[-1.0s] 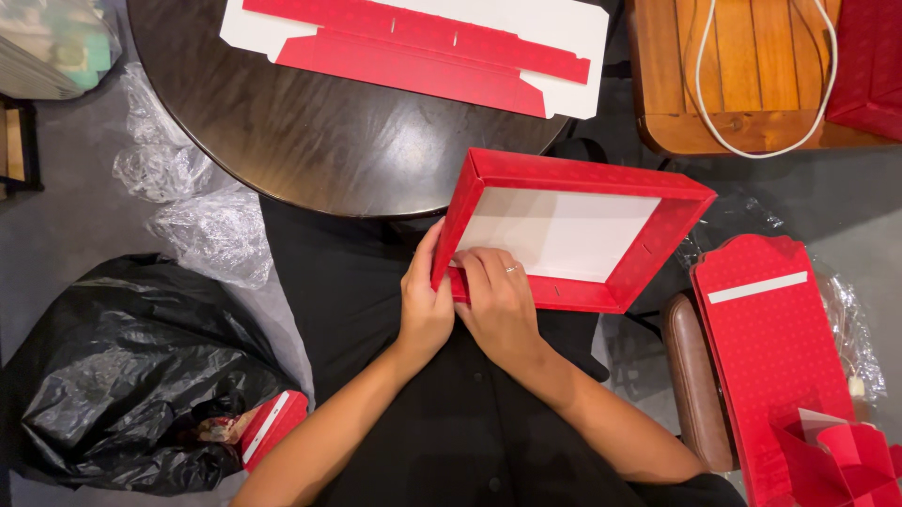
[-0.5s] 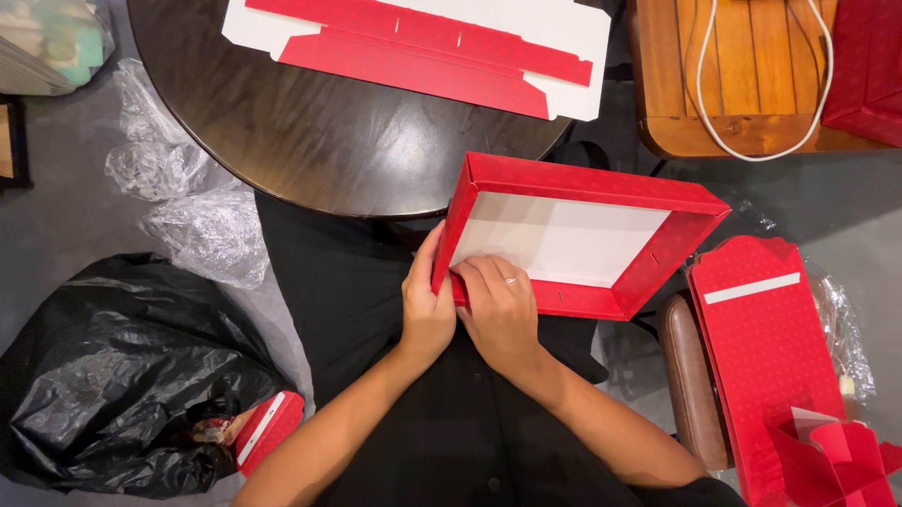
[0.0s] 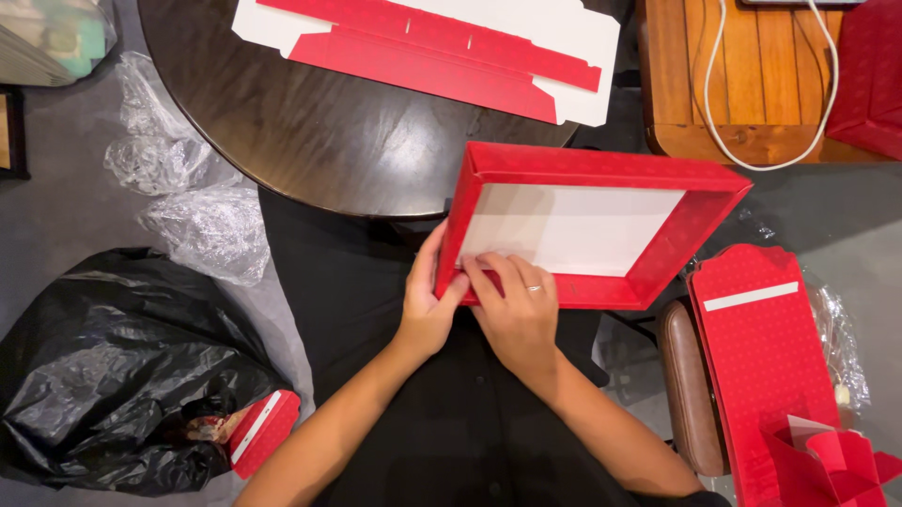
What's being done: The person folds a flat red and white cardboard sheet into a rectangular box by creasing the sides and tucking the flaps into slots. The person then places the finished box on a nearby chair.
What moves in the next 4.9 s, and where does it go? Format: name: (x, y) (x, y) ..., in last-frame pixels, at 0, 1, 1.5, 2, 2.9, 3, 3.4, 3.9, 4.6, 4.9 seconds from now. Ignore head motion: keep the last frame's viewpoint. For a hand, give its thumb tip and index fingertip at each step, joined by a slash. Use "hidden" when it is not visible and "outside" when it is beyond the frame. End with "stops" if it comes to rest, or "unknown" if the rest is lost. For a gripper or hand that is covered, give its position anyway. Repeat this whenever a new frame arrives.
red cardboard box with white bottom: (578, 228) (579, 191) (625, 166) (619, 162) (642, 213) (646, 216) (605, 172) (509, 121) (511, 131) (554, 157)
left hand: (462, 274)/(449, 223) (452, 259)/(458, 212) (435, 275)/(455, 223) (450, 323)/(446, 234) (484, 351)/(463, 252) (484, 352)/(464, 252) (469, 316)/(440, 230) (480, 287)/(434, 226) (457, 291)/(407, 218) (442, 289)/(404, 211)
right hand: (477, 296)/(473, 260) (488, 302)/(484, 272) (654, 342)/(717, 332) (594, 389)/(633, 385) (502, 321)/(484, 297) (504, 324)/(485, 298) (491, 321)/(481, 278) (462, 291)/(460, 262) (448, 338)/(445, 266) (539, 296)/(543, 263)

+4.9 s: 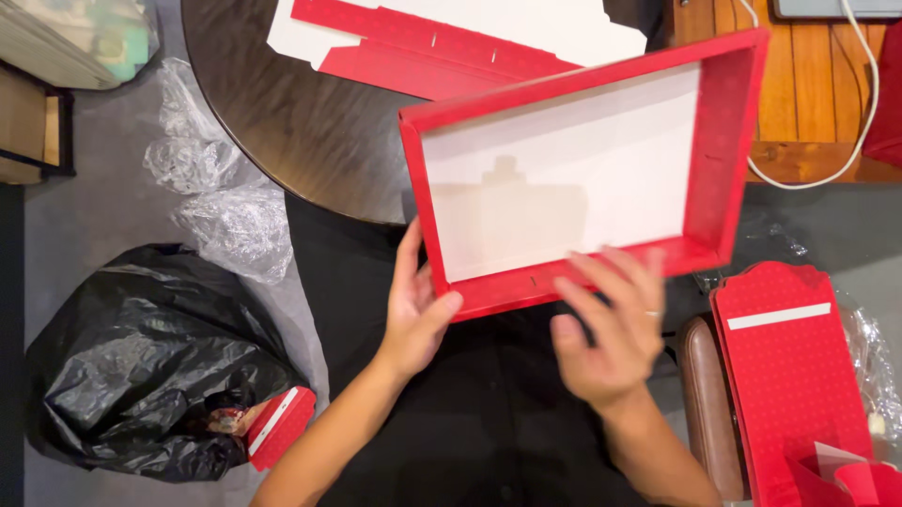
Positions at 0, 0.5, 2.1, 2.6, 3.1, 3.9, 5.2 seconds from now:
red cardboard box with white bottom: (578, 172) (597, 210) (545, 281) hidden hidden (472, 123) (472, 123)
red and white cardboard divider insert: (848, 475) (848, 475) (848, 475) (868, 490) (849, 455) (600, 263) (599, 273)
left hand: (460, 297)/(425, 219) (424, 266)/(429, 210) (448, 227)/(448, 202) unknown
right hand: (558, 310)/(563, 276) (778, 295)/(788, 213) (739, 359)/(746, 338) outside (866, 461)/(868, 438) (601, 267)/(581, 257) (602, 274)/(583, 267)

